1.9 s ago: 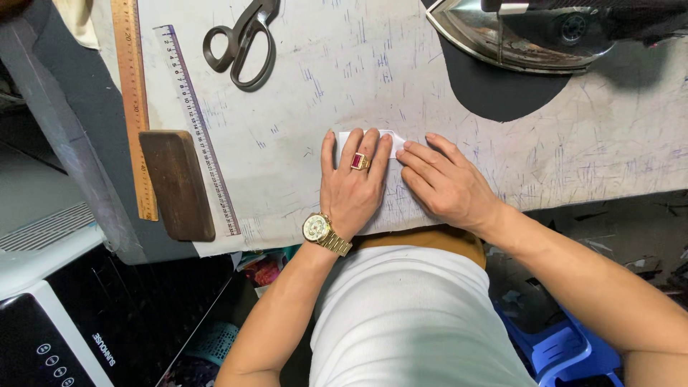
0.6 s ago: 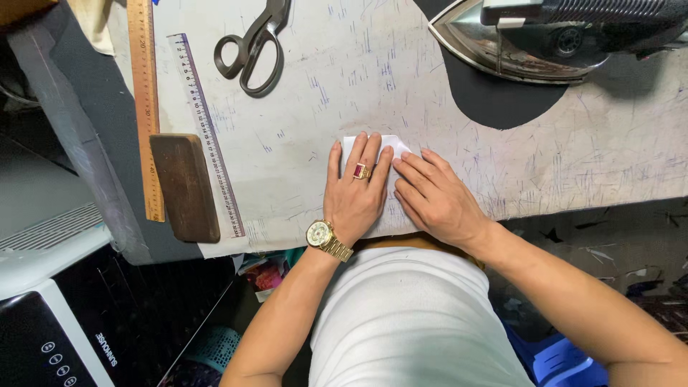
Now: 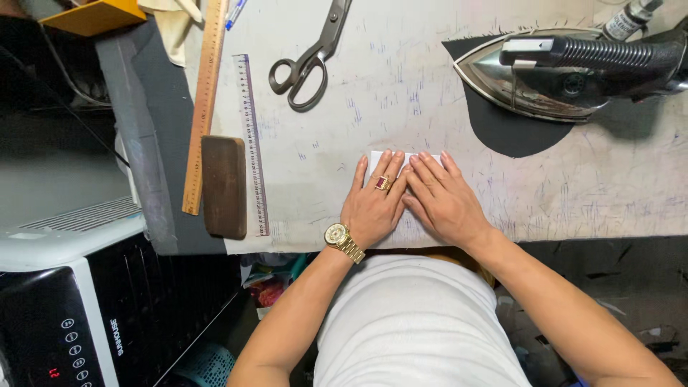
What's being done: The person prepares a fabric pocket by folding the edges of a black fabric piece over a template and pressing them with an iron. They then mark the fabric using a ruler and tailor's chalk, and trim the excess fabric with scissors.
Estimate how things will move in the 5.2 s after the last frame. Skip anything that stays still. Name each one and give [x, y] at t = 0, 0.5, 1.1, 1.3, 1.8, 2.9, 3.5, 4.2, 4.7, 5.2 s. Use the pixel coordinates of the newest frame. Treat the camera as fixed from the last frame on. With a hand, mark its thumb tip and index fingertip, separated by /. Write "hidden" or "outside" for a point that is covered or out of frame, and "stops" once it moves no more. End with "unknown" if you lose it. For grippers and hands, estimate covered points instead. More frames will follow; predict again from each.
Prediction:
white rectangular strip: [405, 161] [408, 168] [409, 163] [409, 166] [412, 166] [407, 164] [402, 165] [420, 163] stops
dark brown pressing block: [224, 187] [224, 187] [224, 187] [224, 187] [224, 187] [224, 187] [226, 181] [345, 146] [400, 101] [484, 77]
steam iron: [559, 75] [559, 75] [559, 75] [559, 75] [559, 75] [559, 75] [559, 75] [559, 75] [569, 67] [652, 50]
left hand: [408, 194]/[410, 166] [396, 197]/[392, 162] [408, 196]/[407, 163] [408, 195]/[407, 164] [408, 197]/[408, 165] [408, 192]/[402, 160] [250, 184]/[210, 161] [365, 164]/[353, 133] [413, 128]/[407, 93] [483, 111]/[493, 72]
right hand: [403, 194]/[408, 173] [409, 200]/[419, 179] [408, 191]/[414, 174] [407, 191]/[414, 175] [408, 191]/[415, 177] [409, 190]/[415, 176] [411, 192]/[417, 176] [480, 154]/[487, 140] [555, 59]/[556, 36] [645, 39]/[668, 6]

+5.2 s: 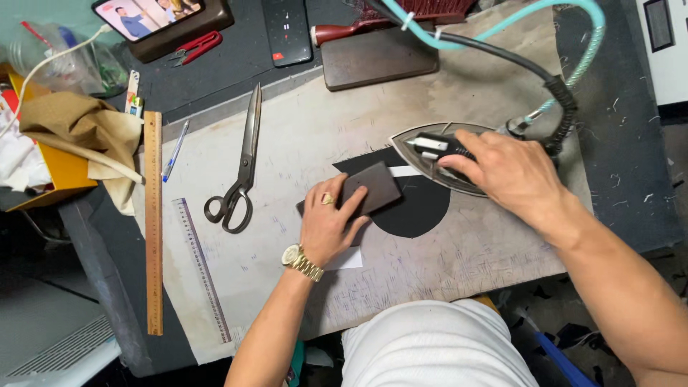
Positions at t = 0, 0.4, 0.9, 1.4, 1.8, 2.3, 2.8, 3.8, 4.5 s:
white rectangular strip: [346, 259] [346, 259] [346, 259] [346, 259] [283, 261] [248, 268] stops
dark brown pressing block: [357, 196] [414, 163] [406, 169] [254, 129] [238, 138] [243, 131] [355, 263] [333, 289] [297, 305]
steam iron: [468, 158] [543, 127] [539, 116] [501, 166] stops
black fabric pocket piece: [412, 204] [412, 204] [412, 204] [412, 204] [407, 186] [362, 246] [388, 277] [388, 277] [382, 264]
large tailor's scissors: [242, 185] [242, 185] [242, 185] [202, 168] [193, 167] stops
left hand: [368, 215]/[365, 188] [415, 189]/[424, 163] [407, 191]/[411, 165] [275, 154]/[267, 127] [289, 284]/[282, 255] [272, 158]/[250, 131] [354, 270]/[354, 252] [341, 309]/[334, 288] [372, 231]/[366, 236]
right hand: [446, 166]/[459, 138] [533, 104]/[556, 95] [534, 89]/[560, 81] [452, 186]/[454, 176] [358, 248]/[365, 222] [370, 311]/[371, 288] [517, 170]/[539, 153] [421, 229]/[431, 214] [400, 238]/[398, 235]

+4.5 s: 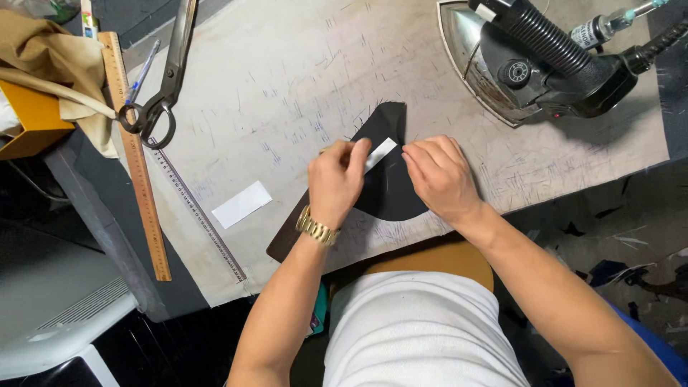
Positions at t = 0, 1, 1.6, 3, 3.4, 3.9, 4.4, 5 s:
dark brown pressing block: [290, 236] [315, 216] [298, 226] [260, 275] stops
black fabric pocket piece: [380, 175] [369, 176] [323, 184] [323, 191] [323, 197] [318, 199] [325, 186] [318, 193]
left hand: [369, 147]/[364, 156] [335, 231]/[317, 205] [322, 237]/[301, 220] [291, 169]/[296, 178] [304, 158]/[296, 176] [305, 173]/[296, 182] [315, 181]/[321, 166] [310, 191]/[319, 174]
right hand: [404, 153]/[401, 149] [385, 173]/[383, 164] [335, 157]/[332, 144] [338, 159]/[333, 152] [327, 173]/[322, 171] [321, 199]/[317, 191] [322, 217]/[316, 206] [319, 205]/[321, 196]

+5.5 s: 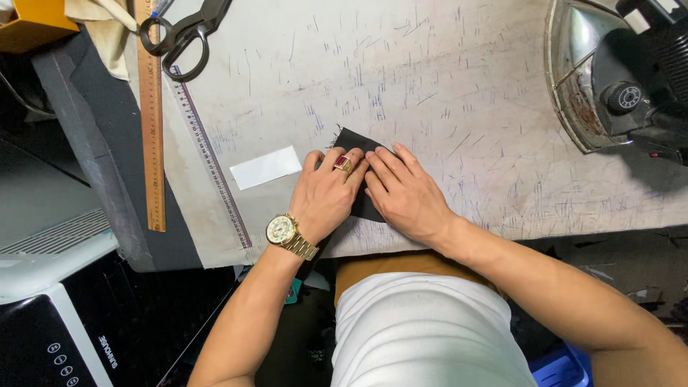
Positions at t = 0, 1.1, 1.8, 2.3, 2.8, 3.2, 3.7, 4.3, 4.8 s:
dark brown pressing block: [306, 268] [306, 268] [306, 268] [306, 268] [306, 268] [307, 252] [308, 231] [261, 191] [277, 90]
steam iron: [621, 81] [621, 81] [621, 81] [594, 127] [442, 184] [430, 175] [373, 157] [382, 160] [385, 147]
black fabric pocket piece: [362, 181] [369, 187] [375, 184] [383, 186] [378, 182] [379, 183] [374, 194] stops
left hand: [357, 174]/[366, 161] [363, 169]/[373, 155] [355, 179]/[364, 164] [349, 180]/[360, 167] [353, 179]/[361, 164] [351, 183]/[360, 165] [337, 239]/[314, 212] [288, 201]/[256, 172] [293, 126]/[269, 68]
right hand: [363, 183]/[368, 172] [373, 172]/[378, 164] [400, 172]/[408, 158] [581, 86]/[588, 100] [411, 196]/[427, 162] [396, 189]/[416, 155] [333, 162]/[368, 139] [338, 160]/[379, 147] [344, 159]/[382, 140]

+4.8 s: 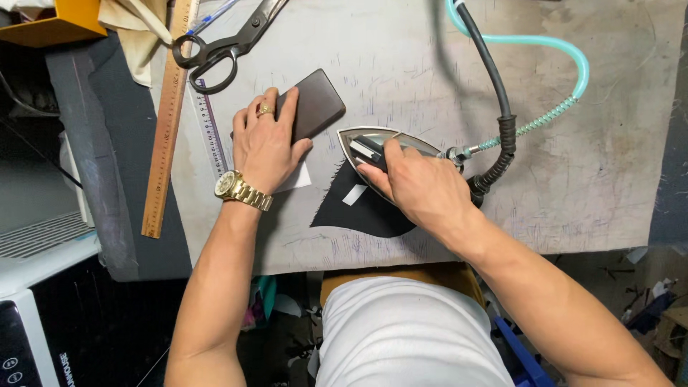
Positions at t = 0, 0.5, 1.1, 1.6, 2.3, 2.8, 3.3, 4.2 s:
dark brown pressing block: [301, 110] [347, 138] [386, 175] [392, 174] stops
steam iron: [402, 164] [437, 191] [536, 217] [582, 190] [577, 129] [567, 47] stops
left hand: [307, 143]/[294, 90] [345, 169]/[344, 113] [391, 207]/[422, 164] [589, 120]/[583, 104] [367, 350]/[373, 360] [415, 130]/[416, 129] outside [681, 177]/[676, 165]
right hand: [365, 173]/[395, 160] [405, 207]/[426, 182] [513, 243]/[542, 217] [560, 214]/[583, 197] [563, 135]/[589, 120] [597, 89]/[604, 79] [643, 347]/[651, 348] outside

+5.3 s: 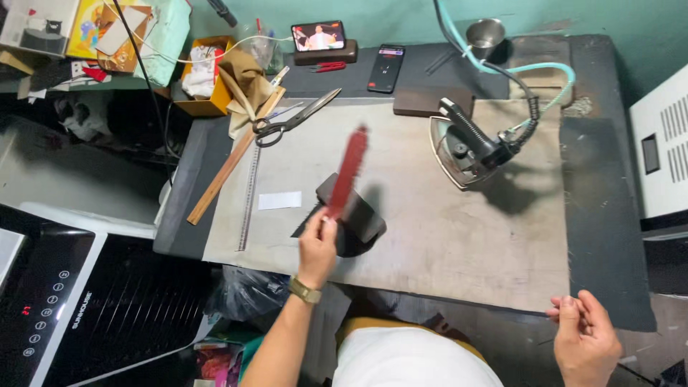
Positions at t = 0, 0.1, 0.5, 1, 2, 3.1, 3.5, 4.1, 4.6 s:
dark brown pressing block: [355, 211] [355, 211] [355, 211] [339, 200] [371, 228] [285, 225] stops
black fabric pocket piece: [348, 240] [348, 240] [348, 240] [348, 240] [325, 225] [368, 199] stops
red hand brush: [347, 174] [306, 155] [306, 120] [300, 131] stops
left hand: [332, 222]/[333, 208] [296, 197]/[297, 183] [300, 150]/[303, 137] [351, 204]/[353, 187] [374, 251]/[369, 228] [374, 203]/[378, 197] [388, 203]/[389, 202] [391, 205]/[397, 203] [380, 209]/[384, 208]
right hand: [568, 299]/[575, 291] [532, 285]/[541, 278] [388, 223]/[393, 216] [366, 180]/[367, 176] [312, 215]/[312, 207] [399, 199]/[398, 187] [392, 211]/[390, 206] [385, 231]/[385, 226] [383, 220]/[385, 214]

